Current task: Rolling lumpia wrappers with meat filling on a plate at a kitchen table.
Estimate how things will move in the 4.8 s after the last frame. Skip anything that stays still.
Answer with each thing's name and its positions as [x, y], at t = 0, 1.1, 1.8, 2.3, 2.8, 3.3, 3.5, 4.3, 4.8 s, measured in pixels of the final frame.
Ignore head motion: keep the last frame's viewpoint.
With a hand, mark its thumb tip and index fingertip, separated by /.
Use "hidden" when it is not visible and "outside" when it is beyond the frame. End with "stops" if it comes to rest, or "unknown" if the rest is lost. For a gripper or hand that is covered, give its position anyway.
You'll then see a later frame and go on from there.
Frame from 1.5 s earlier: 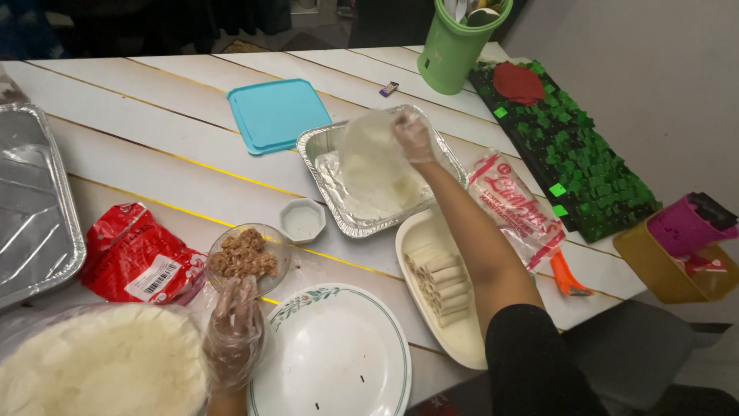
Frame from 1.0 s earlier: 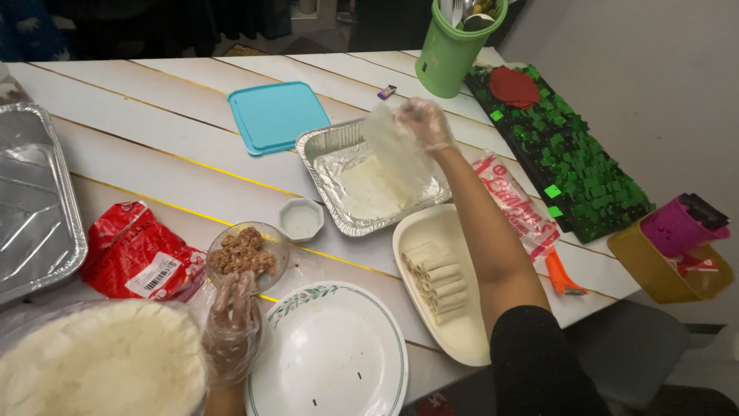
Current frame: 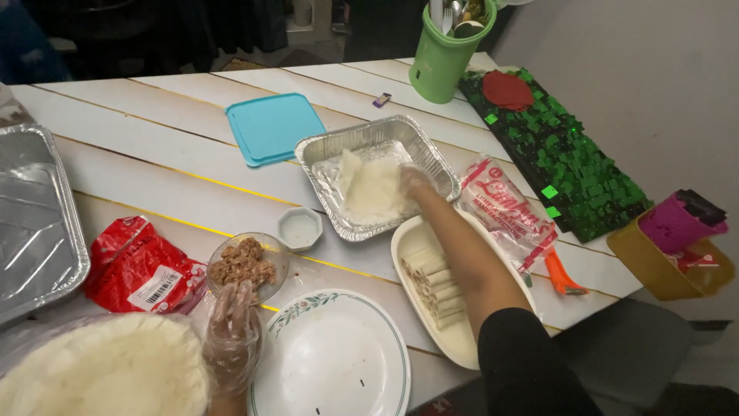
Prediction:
thin white lumpia wrapper: [387, 191] [343, 388] outside outside outside outside [341, 402] stops
left hand: [249, 301]/[248, 284] [317, 383]/[309, 342] outside/[359, 411] outside outside/[358, 387] [311, 408]/[306, 396] [284, 386]/[291, 378] [283, 381]/[277, 380] [303, 369]/[296, 359]
right hand: [401, 179]/[401, 171] [352, 379]/[342, 359] [392, 360]/[391, 351] outside/[384, 414] outside/[373, 408] [386, 406]/[383, 395] [364, 349]/[362, 345] [346, 349]/[343, 339] [347, 347]/[347, 335]

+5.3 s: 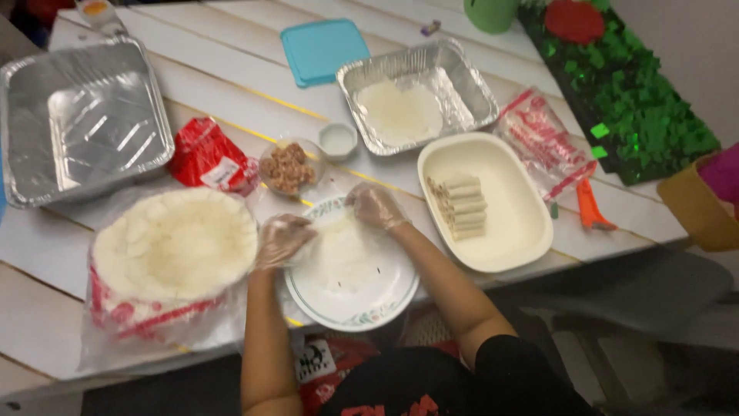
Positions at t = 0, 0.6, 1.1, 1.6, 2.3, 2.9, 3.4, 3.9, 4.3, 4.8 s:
thin white lumpia wrapper: [341, 245] [324, 243] [324, 243] [324, 243] [324, 243] [324, 243] [332, 247] [340, 242] [338, 241] [345, 244]
small portion of meat filling: hidden hidden hidden hidden [294, 136] [340, 224] [341, 251] [346, 261] [343, 262] [353, 263]
left hand: [313, 232]/[307, 225] [294, 203]/[286, 203] [293, 203]/[285, 208] [294, 203]/[287, 206] [293, 200]/[286, 205] [286, 209]/[284, 206] [311, 264]/[309, 258] [361, 288]/[360, 286] [359, 279]/[357, 286] [373, 280]/[369, 285]
right hand: [349, 209]/[348, 202] [291, 165]/[293, 162] [288, 151]/[286, 146] [295, 145]/[303, 149] [287, 133]/[286, 134] [337, 223]/[337, 215] [343, 256]/[340, 251] [379, 225]/[377, 211] [365, 220]/[370, 215] [370, 211]/[376, 201]

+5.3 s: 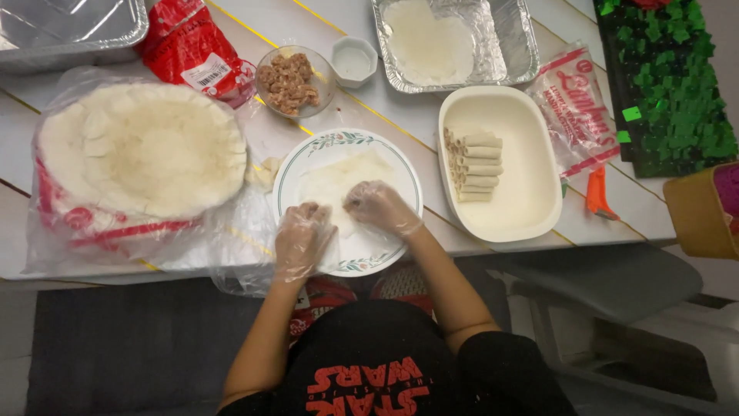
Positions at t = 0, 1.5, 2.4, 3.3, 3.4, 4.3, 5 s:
left hand: [336, 230]/[327, 214] [345, 213]/[343, 209] [357, 216]/[353, 205] [353, 213]/[347, 209] [358, 215]/[351, 202] [354, 218]/[349, 209] [343, 216]/[340, 208]
right hand: [347, 215]/[346, 205] [355, 213]/[353, 206] [357, 216]/[356, 203] [358, 211]/[360, 202] [356, 212]/[358, 202] [373, 214]/[367, 205] [361, 215]/[363, 204]

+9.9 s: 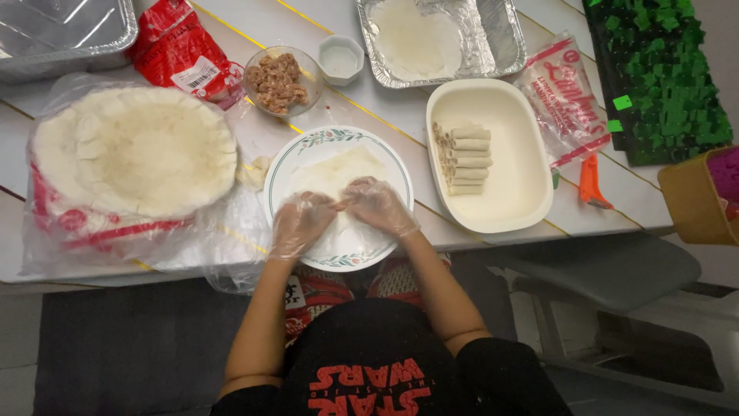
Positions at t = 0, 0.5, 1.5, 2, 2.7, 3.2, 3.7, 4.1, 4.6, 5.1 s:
left hand: [336, 215]/[332, 206] [331, 213]/[328, 208] [338, 213]/[333, 208] [350, 215]/[340, 200] [380, 233]/[377, 226] [386, 224]/[376, 220] [344, 216]/[338, 211] [313, 206]/[300, 194] [262, 203]/[255, 196] [275, 209]/[272, 207]
right hand: [343, 211]/[342, 201] [344, 210]/[339, 203] [347, 211]/[346, 205] [344, 204]/[345, 189] [349, 192]/[384, 148] [351, 182]/[374, 152] [339, 205]/[337, 191] [332, 213]/[329, 202] [305, 230]/[297, 219] [302, 216]/[300, 212]

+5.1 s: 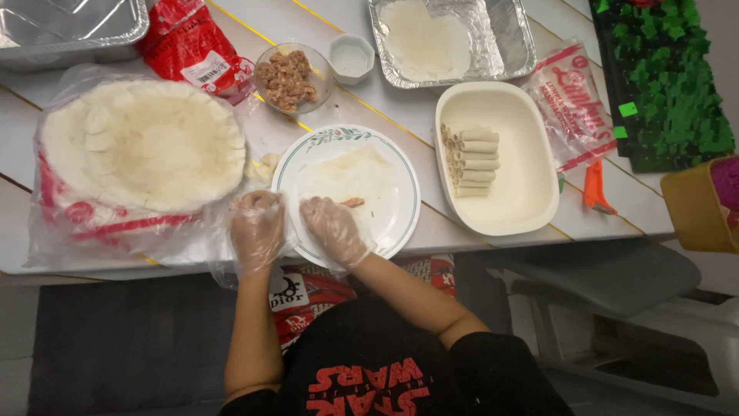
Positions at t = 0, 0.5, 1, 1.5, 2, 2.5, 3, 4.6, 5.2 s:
thin white lumpia wrapper: [345, 185] [346, 185] [353, 180] [354, 179] [359, 193] [343, 193] [339, 189] [339, 183] [348, 188]
left hand: [282, 208]/[279, 207] [309, 208]/[315, 200] [317, 209]/[333, 199] [323, 151]/[328, 141] [371, 153]/[368, 155] [330, 161]/[331, 166] [316, 181]/[325, 185] [322, 202]/[326, 194] [318, 197]/[326, 176]
right hand: [308, 217]/[306, 213] [328, 195]/[332, 183] [347, 202]/[346, 192] [365, 215]/[345, 193] [420, 196]/[418, 183] [377, 202]/[369, 191] [358, 207]/[347, 195] [336, 212]/[319, 162] [383, 182]/[361, 175]

